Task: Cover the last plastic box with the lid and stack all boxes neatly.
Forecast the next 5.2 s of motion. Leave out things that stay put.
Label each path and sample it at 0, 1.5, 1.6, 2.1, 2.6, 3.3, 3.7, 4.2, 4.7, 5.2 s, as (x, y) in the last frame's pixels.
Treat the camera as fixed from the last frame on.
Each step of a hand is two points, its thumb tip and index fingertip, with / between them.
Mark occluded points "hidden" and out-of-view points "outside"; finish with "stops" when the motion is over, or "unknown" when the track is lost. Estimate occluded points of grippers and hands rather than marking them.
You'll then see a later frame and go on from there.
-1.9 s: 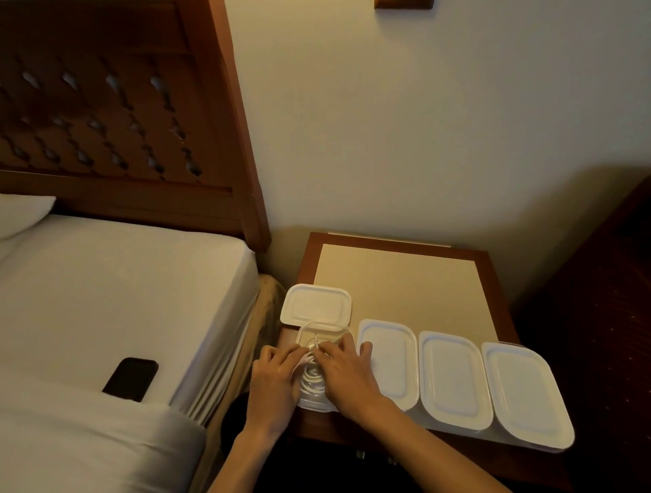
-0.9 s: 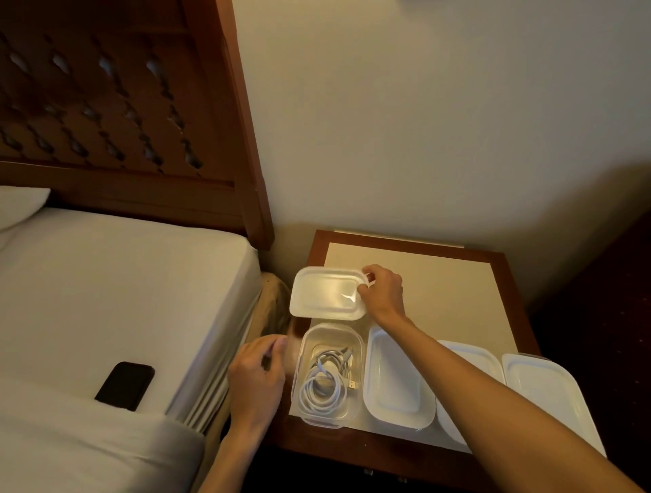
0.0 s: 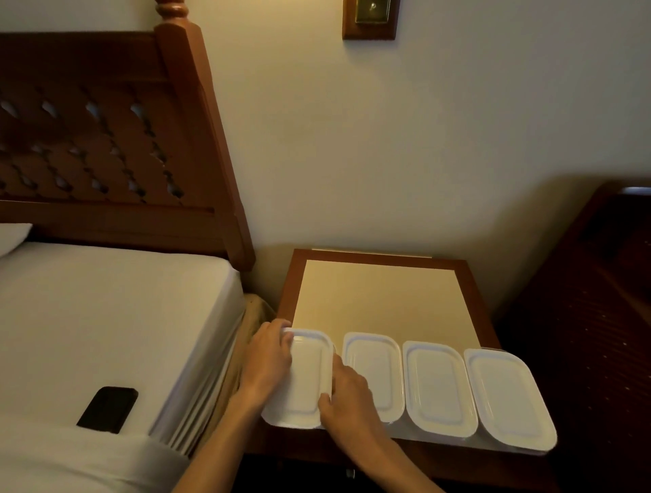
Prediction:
white plastic lid: (301, 378) (312, 382) (314, 380) (312, 378) (341, 369) hidden hidden hidden hidden hidden
clear plastic box with cable: (301, 392) (301, 392) (301, 392) (315, 393) (349, 385) (376, 415) stops
plastic box with white lid: (374, 375) (374, 375) (374, 375) (374, 373) (385, 342) (367, 358) (367, 389) stops
plastic box with white lid: (439, 389) (439, 389) (439, 389) (439, 389) (439, 389) (439, 389) (445, 380) (385, 347) (426, 413) (426, 413)
left hand: (290, 329)/(290, 324) (310, 359)/(303, 329) (311, 357)/(302, 329) (293, 360)/(297, 341) (318, 358)/(321, 343) (325, 377)/(324, 352) (322, 376)/(323, 345) (330, 377)/(327, 348) stops
right hand: (310, 380)/(320, 348) (320, 407)/(330, 361) (322, 401)/(331, 355) (363, 405)/(357, 360) (374, 394)/(367, 342) (353, 405)/(366, 347) (422, 427)/(415, 378) (357, 397)/(348, 347) (397, 350)/(413, 308) (461, 386)/(507, 357)

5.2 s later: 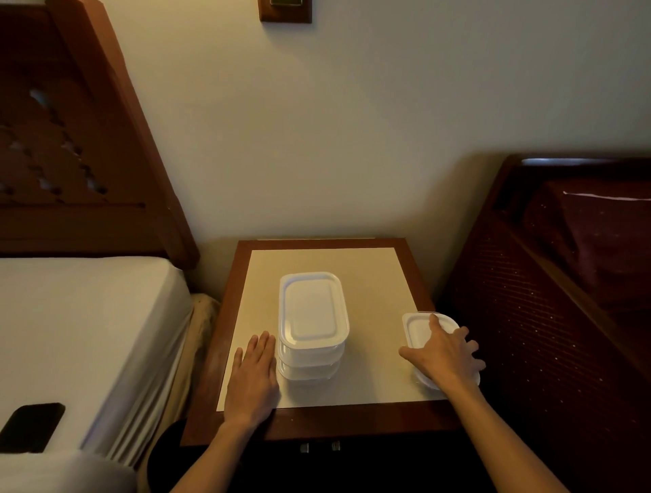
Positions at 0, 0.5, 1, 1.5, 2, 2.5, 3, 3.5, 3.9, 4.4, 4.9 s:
clear plastic box with cable: (309, 376) (309, 376) (309, 376) (309, 376) (311, 370) (311, 371) (317, 367) (322, 368) (323, 365) (313, 349) (286, 290)
plastic box with white lid: (310, 368) (310, 368) (310, 368) (310, 368) (311, 355) (311, 358) (315, 351) (320, 352) (320, 353) (314, 345) (289, 291)
plastic box with white lid: (312, 318) (312, 318) (312, 318) (312, 318) (314, 334) (317, 333) (322, 337) (336, 338) (336, 329) (312, 299) (278, 232)
plastic box with white lid: (438, 348) (320, 282) (308, 293) (311, 295) (312, 295) (307, 297) (311, 301) (319, 302) (319, 301) (313, 299) (285, 251)
left hand: (277, 356)/(274, 332) (275, 357)/(273, 330) (276, 358)/(273, 330) (275, 356)/(274, 332) (288, 303)/(295, 306) (272, 327)/(283, 324) (244, 315)/(263, 311) (287, 309)/(305, 309) (273, 326)/(292, 327) (275, 347)/(267, 338) (254, 303)/(260, 301)
right hand: (398, 347)/(437, 317) (280, 280)/(330, 243) (273, 276)/(322, 241) (278, 281)/(293, 249) (356, 367)/(358, 347) (339, 362)/(339, 364) (373, 300)/(362, 306) (359, 299)/(337, 302) (369, 323)/(349, 328) (351, 349)/(354, 333) (324, 300)/(326, 290)

